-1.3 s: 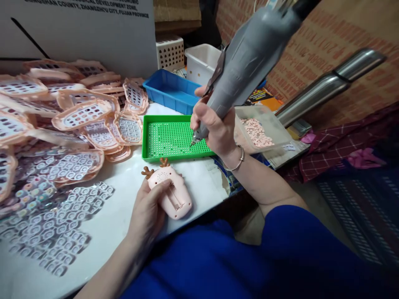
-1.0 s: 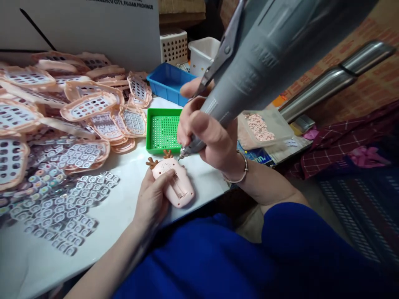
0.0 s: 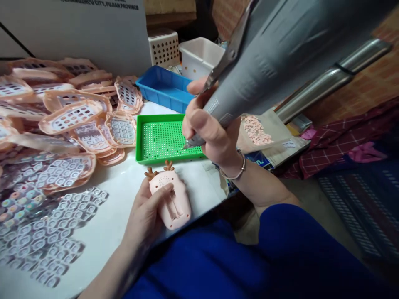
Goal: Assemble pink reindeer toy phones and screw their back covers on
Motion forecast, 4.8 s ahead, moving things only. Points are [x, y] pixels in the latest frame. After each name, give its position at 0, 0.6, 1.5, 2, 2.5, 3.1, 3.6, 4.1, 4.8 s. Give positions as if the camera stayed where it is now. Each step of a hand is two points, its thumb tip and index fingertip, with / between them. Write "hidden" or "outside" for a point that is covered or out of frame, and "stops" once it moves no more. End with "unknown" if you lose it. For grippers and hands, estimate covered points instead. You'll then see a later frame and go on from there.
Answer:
grey electric screwdriver: [281, 58] [229, 85] hidden hidden [259, 59] [222, 88] [221, 106] hidden [239, 77]
pink reindeer toy phone: [170, 199] [172, 199] [171, 201] [173, 206] [172, 198] [170, 194] [139, 190] [140, 193] [179, 234]
left hand: [176, 181]/[166, 173] [175, 180]/[169, 175] [176, 187]/[166, 170] [177, 192]/[168, 174] [180, 185]/[169, 174] [178, 186]/[171, 173] [140, 184]/[129, 167] [146, 187]/[131, 165] [178, 232]/[190, 215]
right hand: [181, 112]/[186, 99] [179, 118]/[186, 121] [98, 182]/[131, 154] [91, 205]/[151, 183] [181, 112]/[188, 106] [179, 110]/[184, 105] unknown

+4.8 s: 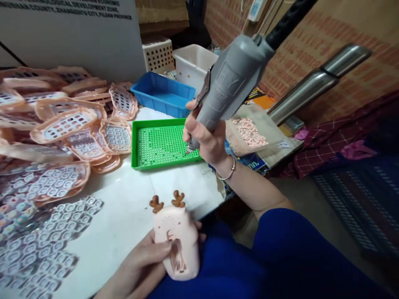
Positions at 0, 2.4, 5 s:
pink reindeer toy phone: [176, 241] [114, 216] hidden
left hand: [174, 239]/[188, 221] [113, 211]/[106, 192] outside
right hand: [184, 118]/[187, 111] [156, 260]/[150, 126] unknown

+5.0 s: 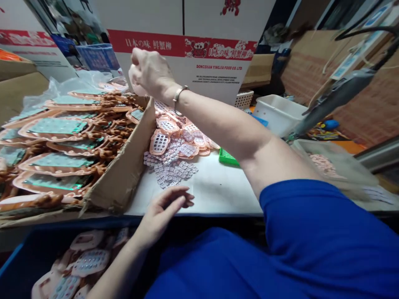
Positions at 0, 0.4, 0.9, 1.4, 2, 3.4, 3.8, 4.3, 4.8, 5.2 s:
pink reindeer toy phone (back cover with antlers): [137, 81] [190, 164] [224, 151] [235, 145] [234, 136] [225, 140] stops
left hand: [185, 194]/[189, 188] [186, 153]/[187, 151] [211, 137]/[213, 143] [209, 138]/[203, 126] [201, 134]/[197, 124] [188, 156]/[185, 158] [189, 158]/[184, 161] [186, 152]/[185, 151] [193, 153]/[189, 142] [191, 150]/[194, 146]
right hand: [134, 66]/[132, 69] [204, 161]/[197, 156] [218, 161]/[221, 143] [230, 155]/[229, 139] [230, 140]/[225, 130] [221, 148]/[219, 136] [222, 149]/[220, 138] stops

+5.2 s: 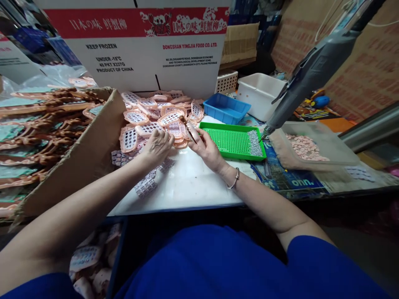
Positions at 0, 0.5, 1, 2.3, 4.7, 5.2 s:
pink reindeer toy phone (back cover with antlers): [192, 132] [193, 132] [200, 124] [221, 153] [196, 170] [189, 175]
pink front shell with keypad: [163, 148] [161, 148] [178, 165] [203, 177] [196, 180] [193, 183]
second pink front shell with keypad: hidden hidden [178, 169] [203, 185] [207, 186] [207, 186]
empty pink front shell with button holes: [128, 139] [127, 145] [138, 160] stops
pink front shell with button holes: [148, 130] [149, 127] [159, 144] stops
left hand: [164, 143]/[169, 138] [163, 142]/[167, 138] [196, 170]/[199, 164] [201, 168]/[206, 160] [186, 263]/[203, 279] [182, 182]/[189, 169]
right hand: [186, 142]/[191, 131] [187, 142]/[190, 130] [193, 135]/[194, 118] [218, 167]/[218, 147] [192, 182]/[191, 161] [187, 196]/[181, 163]

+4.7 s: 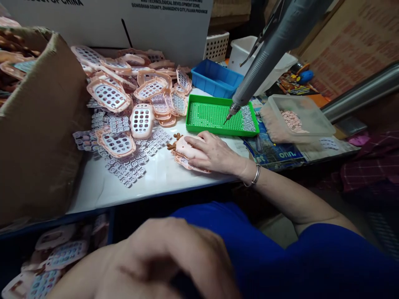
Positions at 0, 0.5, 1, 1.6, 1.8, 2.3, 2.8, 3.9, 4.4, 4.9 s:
grey electric screwdriver: [274, 46] [274, 46] [274, 46] [274, 46] [274, 46] [274, 46] [274, 46] [294, 44] [263, 60] [260, 70]
pink reindeer toy phone (back cover with antlers): [190, 149] [187, 154] [187, 158] [192, 171] [193, 174] [189, 164] [186, 153] [184, 142] [201, 135] [203, 141]
left hand: [214, 263]/[235, 274] [181, 162]/[184, 148] [188, 170]/[188, 155] [185, 181]/[188, 158] [183, 178]/[187, 159] [178, 167]/[174, 158] [189, 163]/[180, 158] [187, 128]/[187, 122] [211, 121]/[204, 122] [214, 128]/[206, 130]
right hand: [187, 162]/[183, 140] [188, 178]/[175, 141] [191, 190]/[176, 146] [191, 164]/[182, 157] [185, 162]/[184, 163] [189, 162]/[181, 149] [193, 159]/[195, 156] [291, 64]/[270, 58] [235, 66]/[236, 76] [229, 78]/[233, 86]

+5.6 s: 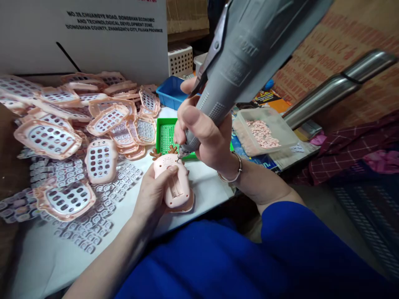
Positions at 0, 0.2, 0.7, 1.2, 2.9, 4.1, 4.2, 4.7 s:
grey electric screwdriver: [249, 54] [249, 54] [216, 71] [229, 81] hidden [205, 85] [208, 83] [196, 87]
pink reindeer toy phone (back cover with antlers): [173, 180] [172, 181] [171, 183] [172, 181] [180, 186] [144, 157] [140, 155] [141, 156]
left hand: [181, 164]/[175, 160] [181, 164]/[175, 160] [179, 164]/[172, 161] [183, 164]/[176, 161] [185, 170]/[183, 164] [151, 155]/[142, 146] [148, 153]/[139, 147] [145, 154]/[138, 147]
right hand: [181, 96]/[172, 108] [175, 109]/[174, 93] [139, 139]/[173, 144] [191, 106]/[197, 98] unknown

